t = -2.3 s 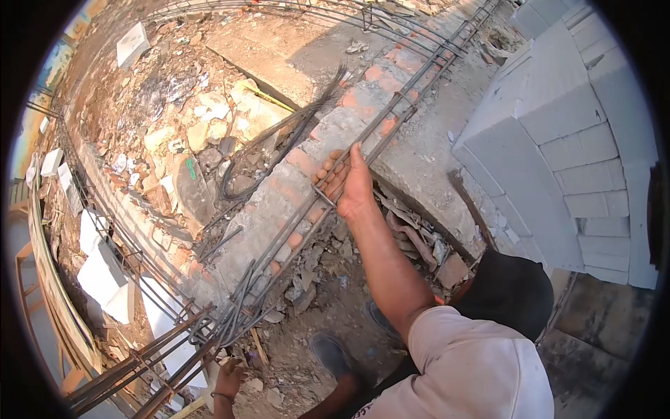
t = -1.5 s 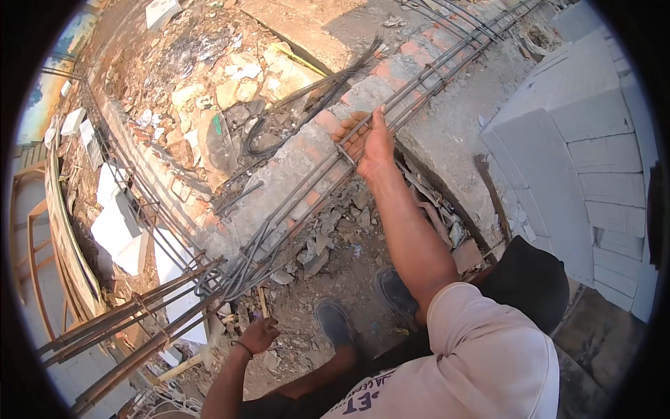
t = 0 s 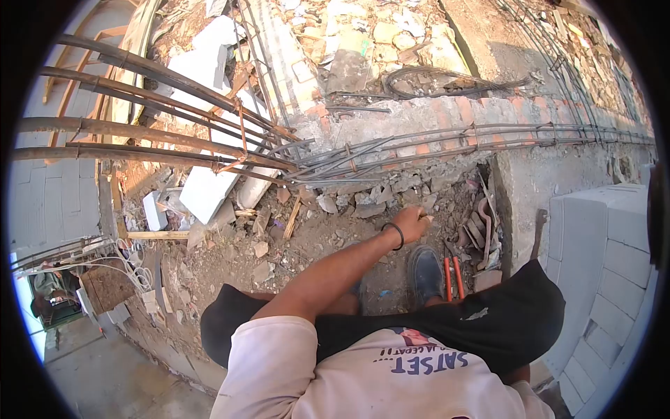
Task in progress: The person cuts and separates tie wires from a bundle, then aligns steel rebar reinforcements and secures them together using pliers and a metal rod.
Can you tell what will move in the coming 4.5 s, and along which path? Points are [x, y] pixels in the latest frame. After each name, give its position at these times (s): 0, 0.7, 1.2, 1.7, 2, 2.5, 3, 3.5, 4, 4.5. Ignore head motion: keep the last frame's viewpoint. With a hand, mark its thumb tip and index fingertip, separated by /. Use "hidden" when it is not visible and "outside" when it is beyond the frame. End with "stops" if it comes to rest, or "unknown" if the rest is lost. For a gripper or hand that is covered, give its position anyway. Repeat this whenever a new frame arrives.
metal rod tool: [537, 241] [537, 241] [425, 213] [407, 191] [413, 197] [389, 196] [376, 219] [364, 226] [357, 225] [367, 241]
left hand: [430, 219]/[425, 219] [404, 234]/[397, 233] [317, 235]/[314, 238] [270, 182]/[267, 187] [275, 177]/[269, 185] [276, 182]/[273, 180] [268, 185]/[277, 181] [263, 188]/[276, 181] [262, 183]/[277, 176] [260, 191]/[275, 182]
right hand: [521, 286]/[522, 291] [510, 272]/[515, 276] [435, 222]/[448, 212] [416, 200]/[433, 199] [407, 203]/[421, 198] [396, 206]/[416, 200] [376, 233]/[399, 234] [356, 240]/[382, 241] [333, 240]/[364, 237] [351, 248]/[377, 253]

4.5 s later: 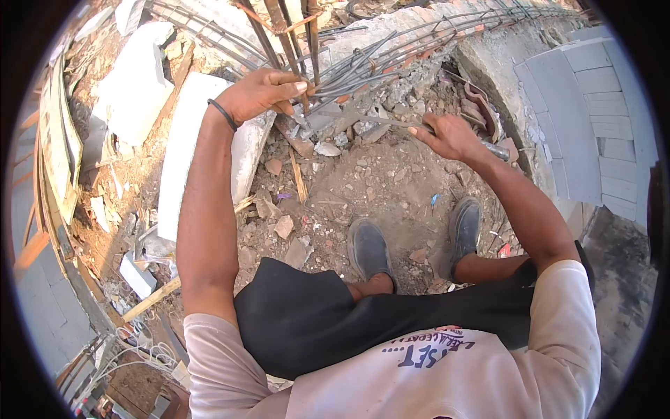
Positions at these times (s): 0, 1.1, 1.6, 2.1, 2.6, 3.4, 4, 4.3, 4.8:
metal rod tool: [419, 127] [409, 135] [412, 132] [411, 135] [446, 114] [420, 126] [401, 122] [398, 121] [398, 127]
left hand: [308, 87]/[308, 91] [312, 81]/[312, 89] [310, 83]/[315, 87] [314, 80]/[314, 85] [301, 111]/[281, 112] [298, 3]/outside [298, 0]/outside stops
right hand: [414, 134]/[433, 134] [415, 131]/[414, 150] [422, 119]/[409, 144] [417, 112]/[408, 138] [459, 100]/[448, 122] [428, 110]/[420, 133] [409, 112]/[399, 137] [404, 107]/[394, 133] [401, 109]/[393, 132]

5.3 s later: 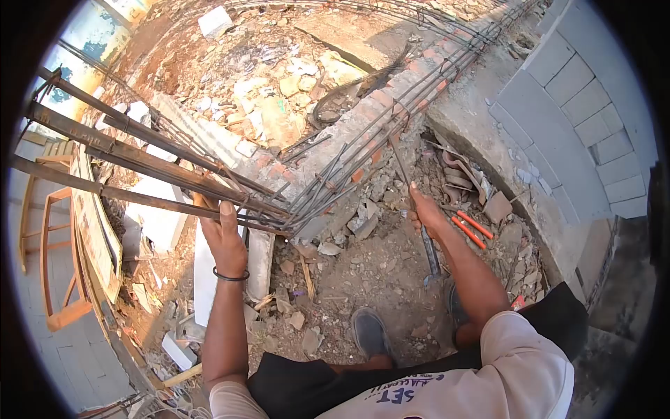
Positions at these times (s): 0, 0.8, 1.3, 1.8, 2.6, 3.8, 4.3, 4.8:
metal rod tool: [415, 201] [416, 188] [419, 196] [412, 197] [440, 195] [459, 142] [461, 143] [474, 151]
left hand: [224, 203]/[205, 182] [242, 206]/[203, 179] [240, 206]/[204, 188] [235, 208]/[211, 187] [228, 211]/[210, 194] [186, 193]/[183, 175] [190, 200]/[180, 180] [195, 194]/[179, 180]
right hand: [413, 184]/[412, 206] [410, 178]/[416, 199] [414, 176]/[413, 198] [416, 190]/[412, 213] [438, 203]/[446, 202] [461, 137]/[463, 161] [467, 141]/[461, 161] [478, 150]/[472, 170]

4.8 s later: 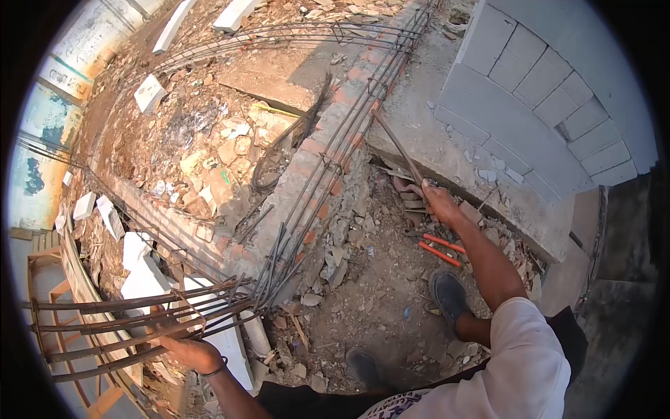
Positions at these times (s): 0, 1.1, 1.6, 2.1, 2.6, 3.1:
metal rod tool: [420, 180] [415, 175] [402, 178] stops
right hand: [423, 179]/[422, 199] [430, 207]/[438, 211] [410, 211]/[417, 213] [408, 206]/[413, 208] [409, 189]/[417, 199] [411, 190]/[420, 200]

